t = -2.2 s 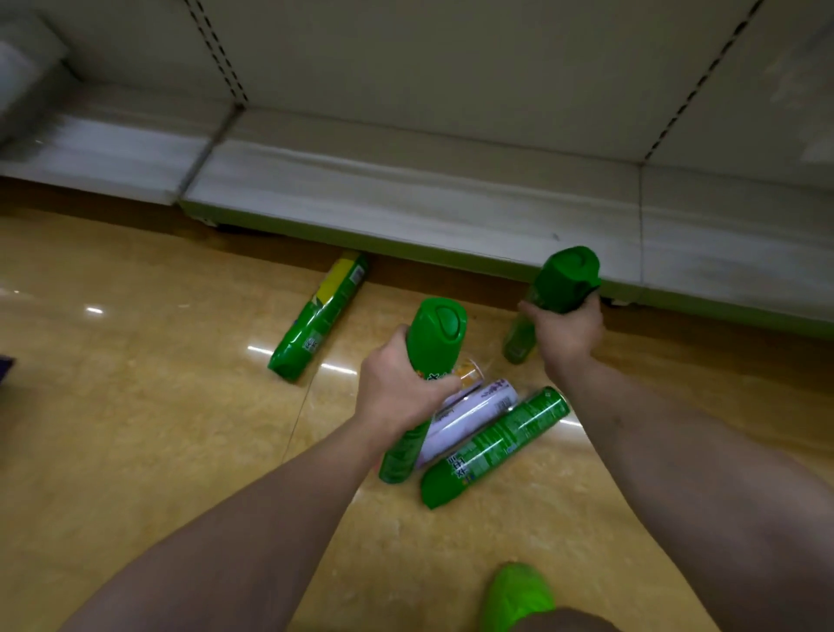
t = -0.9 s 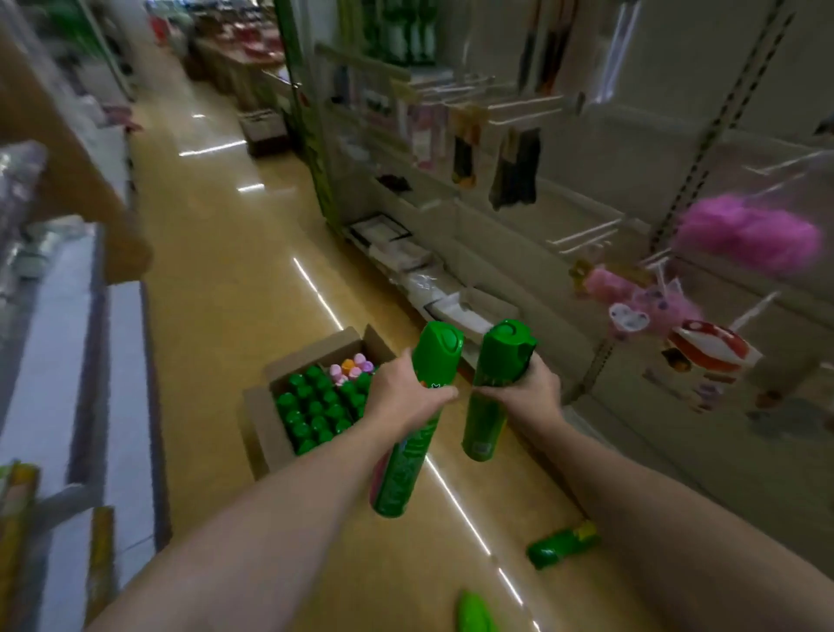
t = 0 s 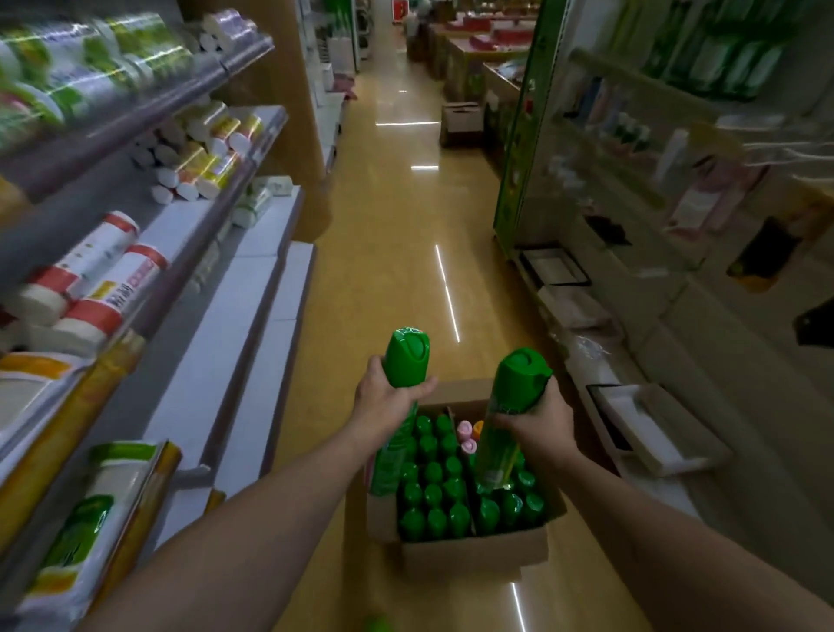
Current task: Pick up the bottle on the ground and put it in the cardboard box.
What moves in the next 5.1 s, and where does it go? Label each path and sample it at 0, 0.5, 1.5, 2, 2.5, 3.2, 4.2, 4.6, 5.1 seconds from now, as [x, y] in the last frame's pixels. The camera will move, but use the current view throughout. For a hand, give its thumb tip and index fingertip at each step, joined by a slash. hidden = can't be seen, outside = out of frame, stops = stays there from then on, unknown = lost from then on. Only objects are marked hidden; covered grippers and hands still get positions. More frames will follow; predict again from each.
green spray can: [397, 410] [391, 334] [404, 386] [411, 424] [409, 425] [414, 391] hidden hidden hidden
green spray can: [509, 417] [466, 333] [446, 374] [443, 407] [439, 407] [442, 375] hidden hidden hidden
left hand: [438, 379]/[401, 360] [414, 340]/[392, 325] [414, 403]/[406, 390] [413, 440]/[412, 424] [416, 437]/[408, 428] [433, 377]/[424, 370] [628, 319]/[632, 273] outside unknown
right hand: [492, 422]/[522, 379] [452, 333]/[474, 312] [433, 379]/[453, 373] [433, 411]/[449, 405] [435, 417]/[448, 403] [449, 373]/[467, 365] [625, 345]/[682, 324] outside unknown

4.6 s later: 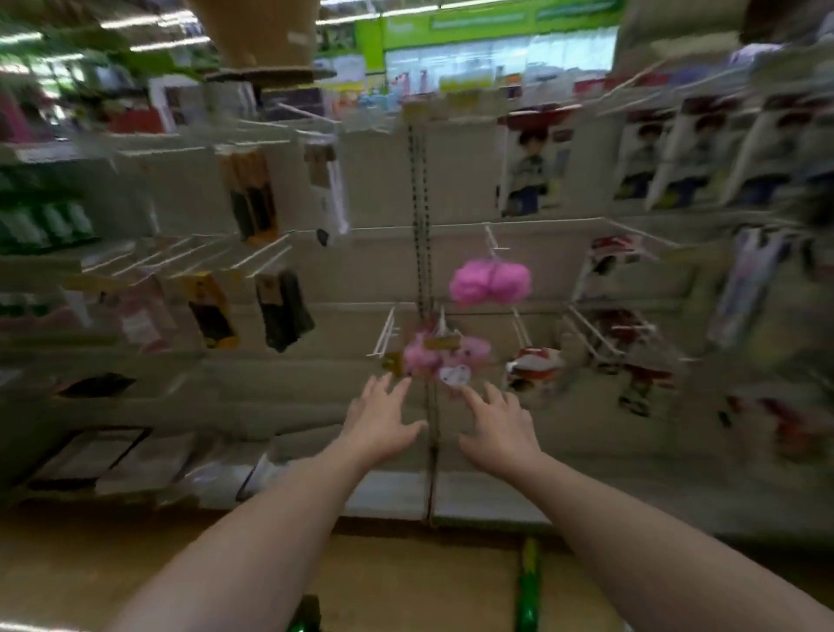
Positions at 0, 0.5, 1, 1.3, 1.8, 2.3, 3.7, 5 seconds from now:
green spray can: hidden outside outside outside outside outside outside [204, 587]
white spray can with orange cap: hidden outside outside outside outside outside [769, 402] outside
left hand: [428, 418]/[407, 372] [652, 423]/[636, 378] [701, 460]/[685, 432] [717, 493]/[694, 467] [663, 580]/[649, 556] outside/[624, 628] [819, 396]/[777, 385] outside
right hand: [452, 431]/[463, 378] [669, 441]/[691, 402] [732, 483]/[768, 474] [739, 521]/[764, 510] [688, 606]/[713, 611] outside [816, 398]/outside [151, 616]/[202, 590]

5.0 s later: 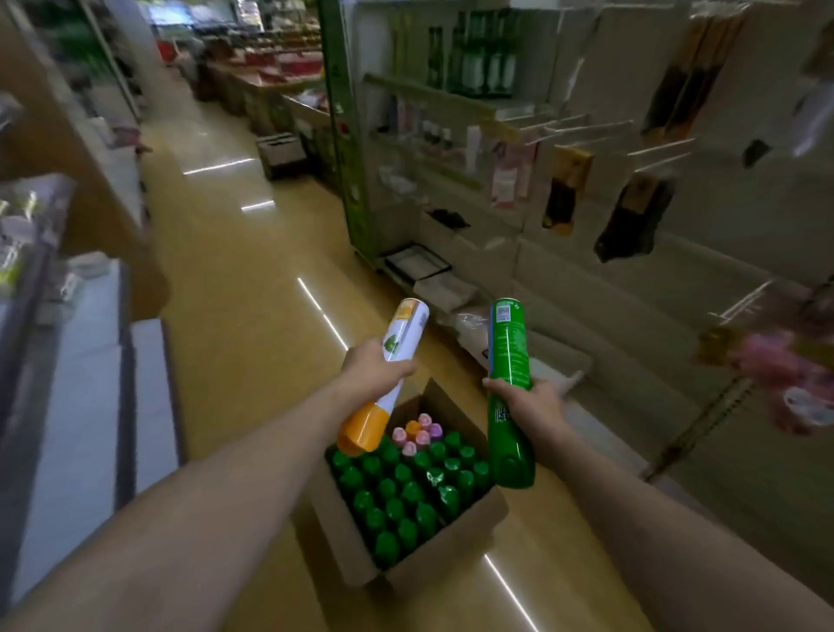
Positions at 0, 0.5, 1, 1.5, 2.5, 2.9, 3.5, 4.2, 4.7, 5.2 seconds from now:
green spray can: [509, 391] [436, 344] [374, 359] [341, 408] [353, 424] hidden hidden hidden hidden hidden
white spray can with orange cap: [386, 375] [348, 360] [309, 373] [291, 417] [322, 420] [360, 391] hidden hidden hidden hidden
left hand: [416, 364]/[396, 355] [368, 343]/[353, 346] [327, 356]/[315, 362] [306, 403]/[298, 412] [333, 413]/[327, 418] [365, 391]/[371, 390] [402, 413]/[398, 413] [412, 394]/[411, 392] [446, 334]/[445, 318] [538, 354]/[538, 328]
right hand: [482, 381]/[508, 392] [421, 348]/[437, 349] [354, 360]/[377, 367] [328, 408]/[349, 409] [355, 433]/[354, 426] [383, 421]/[387, 414] [415, 426]/[420, 423] [427, 400]/[433, 397] [464, 348]/[473, 329] [555, 392]/[576, 361]

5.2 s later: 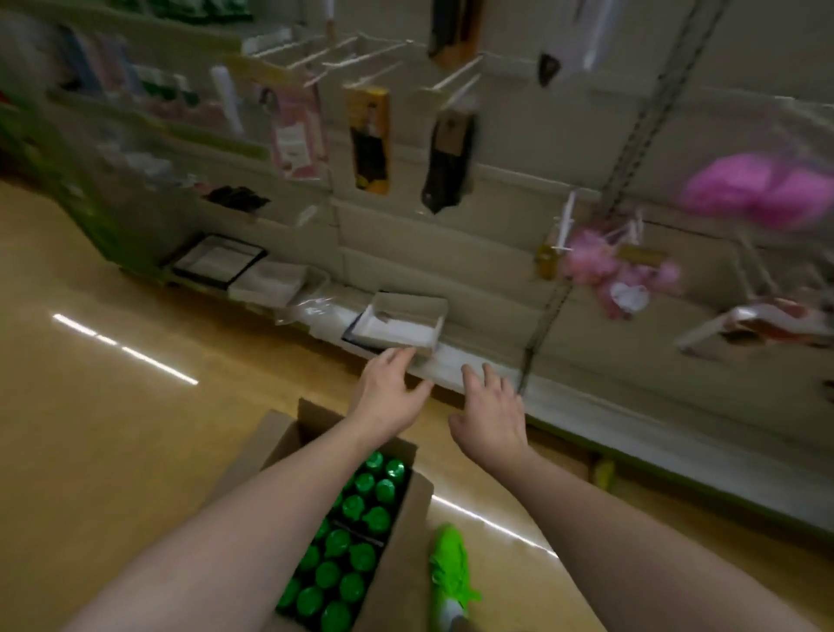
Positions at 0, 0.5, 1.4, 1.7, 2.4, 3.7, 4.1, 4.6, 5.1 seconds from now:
green and yellow spray can: [602, 472] [602, 472] [602, 472] [602, 472] [601, 496] [765, 481] [766, 499] [526, 443] [259, 440]
white spray can with purple cap: hidden hidden hidden outside [699, 585] outside outside [652, 471] [376, 434]
left hand: [431, 377]/[416, 341] [747, 456]/[712, 401] [811, 494]/[783, 460] [747, 499]/[730, 479] [615, 505]/[607, 481] [821, 491]/[784, 458] outside/[788, 469] [585, 436]/[539, 409] [266, 409]/[251, 415]
right hand: [462, 409]/[468, 360] [743, 488]/[773, 443] outside [792, 530]/[815, 531] [681, 568]/[707, 572] [833, 537]/outside outside [631, 465]/[637, 438] [359, 431]/[367, 416]

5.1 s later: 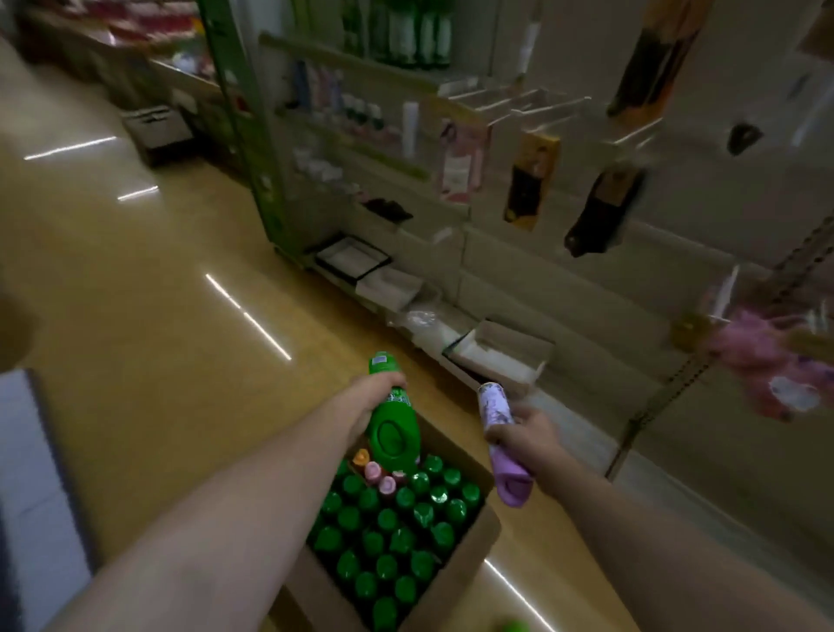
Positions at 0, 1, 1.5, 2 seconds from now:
green and yellow spray can: [392, 414] [295, 470] [289, 487] [296, 496]
white spray can with purple cap: [503, 443] [377, 423] [367, 424] [365, 440]
left hand: [413, 388]/[392, 391] [305, 444]/[303, 461] [297, 458]/[290, 487] [305, 476]/[305, 492]
right hand: [487, 435]/[495, 424] [373, 427]/[377, 426] [361, 424]/[370, 421] [365, 443]/[367, 438]

